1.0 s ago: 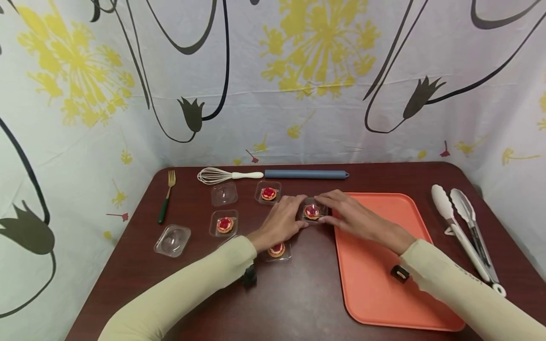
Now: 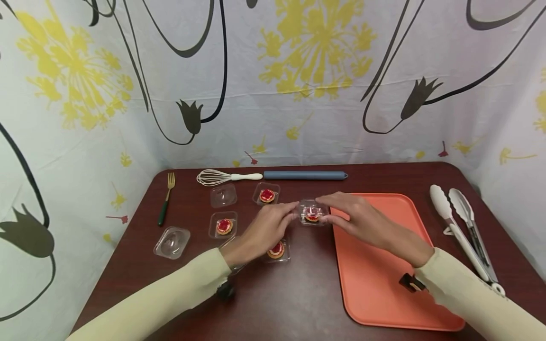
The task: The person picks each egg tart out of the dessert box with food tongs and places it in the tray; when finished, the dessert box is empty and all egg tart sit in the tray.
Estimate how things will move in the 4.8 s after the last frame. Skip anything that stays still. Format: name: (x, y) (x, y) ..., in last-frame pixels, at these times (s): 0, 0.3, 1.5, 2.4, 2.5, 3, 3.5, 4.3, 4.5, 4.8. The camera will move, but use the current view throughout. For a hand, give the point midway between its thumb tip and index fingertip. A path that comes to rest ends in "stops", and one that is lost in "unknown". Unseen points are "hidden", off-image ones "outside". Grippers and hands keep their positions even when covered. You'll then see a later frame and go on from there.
clear plastic domed lid: (311, 210) (312, 213) (316, 238) (314, 242) stops
left hand: (304, 208) (305, 217) (309, 242) (309, 230) (309, 230) (310, 232) (310, 234) (296, 226) (287, 221) (271, 217)
right hand: (325, 212) (327, 219) (332, 229) (331, 230) (332, 230) (332, 232) (329, 233) (349, 222) (358, 219) (377, 215)

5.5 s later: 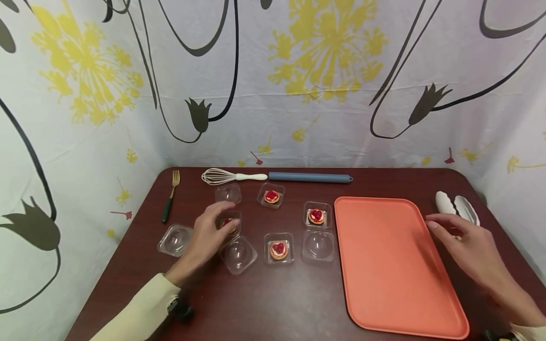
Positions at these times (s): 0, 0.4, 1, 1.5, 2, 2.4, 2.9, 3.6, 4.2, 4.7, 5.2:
white-tipped metal food tongs: (457, 210) (457, 210) (457, 210) (463, 232) (464, 232) (461, 227) (439, 219) (395, 204) (364, 204) (338, 205) (317, 207)
left hand: (241, 213) (229, 214) (227, 218) (230, 222) stops
right hand: (433, 220) (465, 227) (481, 232) (475, 242) (474, 254) (480, 244) (461, 229) (415, 213) (379, 209) (353, 211) (335, 212)

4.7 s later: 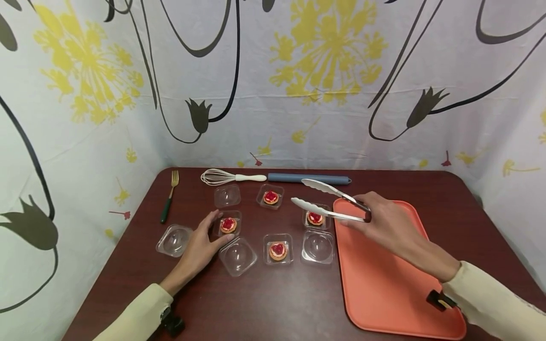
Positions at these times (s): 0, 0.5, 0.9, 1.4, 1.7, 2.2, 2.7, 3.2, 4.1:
white-tipped metal food tongs: (340, 204) (319, 207) (302, 211) (286, 215) (278, 216) (268, 217) (262, 213) (257, 211) (248, 212)
right hand: (352, 212) (334, 213) (318, 215) (299, 218) (292, 217) (283, 218) (279, 218) (272, 217) (265, 215)

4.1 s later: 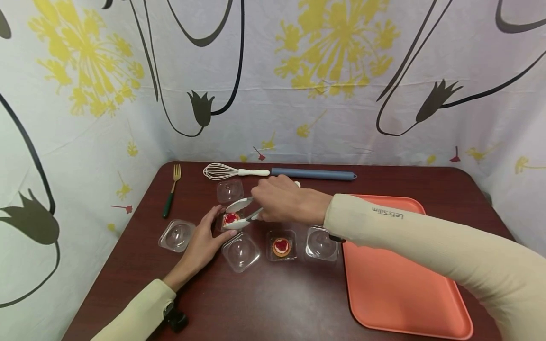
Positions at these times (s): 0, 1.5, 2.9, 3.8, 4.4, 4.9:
white-tipped metal food tongs: (252, 208) (281, 193) (343, 188) (398, 195) (416, 225) (413, 232)
egg tart with red topping: (230, 220) (250, 200) (309, 187) (360, 188) (379, 213) (376, 221)
right hand: (269, 211) (299, 203) (358, 192) (418, 201) (436, 233) (430, 242)

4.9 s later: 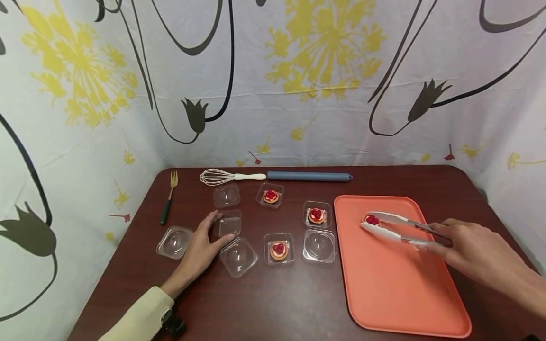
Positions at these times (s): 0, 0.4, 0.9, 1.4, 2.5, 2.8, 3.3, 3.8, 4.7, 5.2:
white-tipped metal food tongs: (408, 231) (407, 231) (408, 231) (408, 229) (401, 222) (400, 222) (398, 221) (395, 219) (352, 199) (328, 189)
left hand: (230, 223) (229, 222) (228, 221) (225, 221) (261, 197) (271, 192) stops
right hand: (426, 240) (425, 240) (427, 238) (429, 237) (418, 230) (416, 229) (416, 230) (413, 229) (368, 203) (341, 193)

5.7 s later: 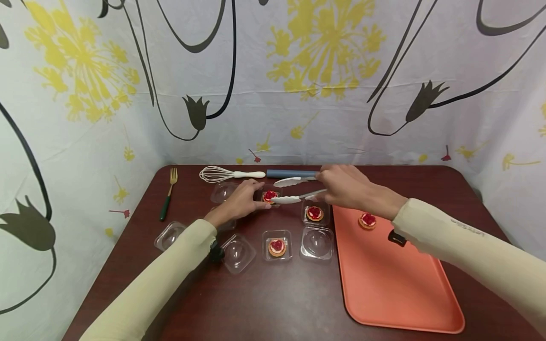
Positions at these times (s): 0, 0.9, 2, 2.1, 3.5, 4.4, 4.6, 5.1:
white-tipped metal food tongs: (307, 188) (294, 187) (297, 187) (300, 186) (364, 200) (402, 222) (406, 231) (411, 244)
egg tart with red topping: (270, 197) (271, 196) (274, 192) (276, 191) (331, 198) (367, 216) (370, 223) (373, 236)
right hand: (324, 196) (311, 196) (314, 195) (318, 195) (380, 204) (421, 232) (426, 241) (434, 255)

